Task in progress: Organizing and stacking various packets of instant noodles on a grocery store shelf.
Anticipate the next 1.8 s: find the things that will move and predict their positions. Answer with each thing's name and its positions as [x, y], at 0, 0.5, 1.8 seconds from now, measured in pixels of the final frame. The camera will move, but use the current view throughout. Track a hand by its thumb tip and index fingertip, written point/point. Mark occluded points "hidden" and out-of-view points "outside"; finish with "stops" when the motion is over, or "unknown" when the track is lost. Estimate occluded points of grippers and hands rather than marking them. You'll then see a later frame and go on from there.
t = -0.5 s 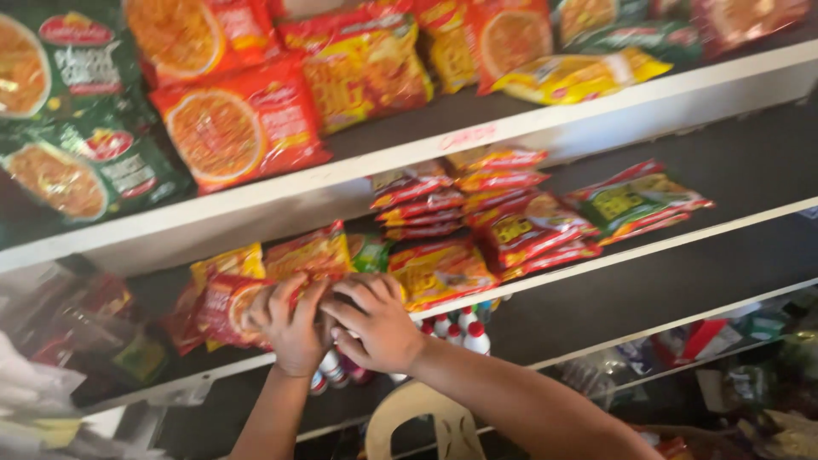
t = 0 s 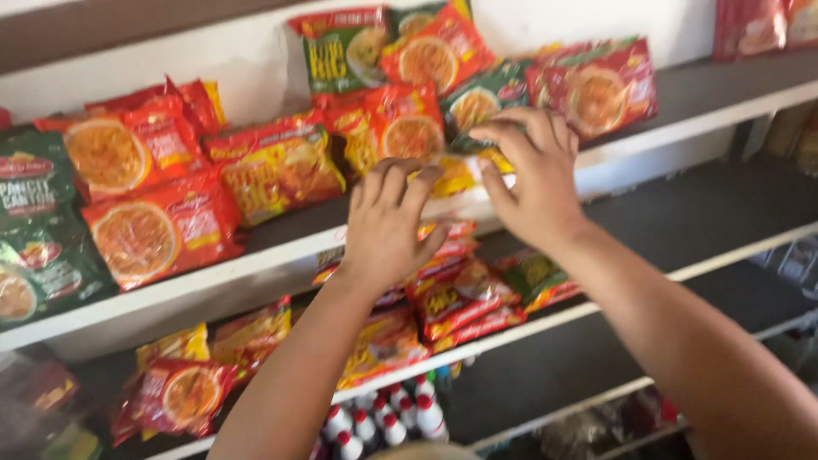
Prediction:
yellow noodle packet: [458, 172] [420, 143] [411, 144]
dark green noodle packet: [481, 141] [489, 125] [434, 91]
left hand: [440, 223]/[432, 169] [422, 146]/[410, 127] [417, 149]/[390, 114]
right hand: [488, 161]/[481, 132] [492, 165]/[481, 109] [461, 163]/[474, 72]

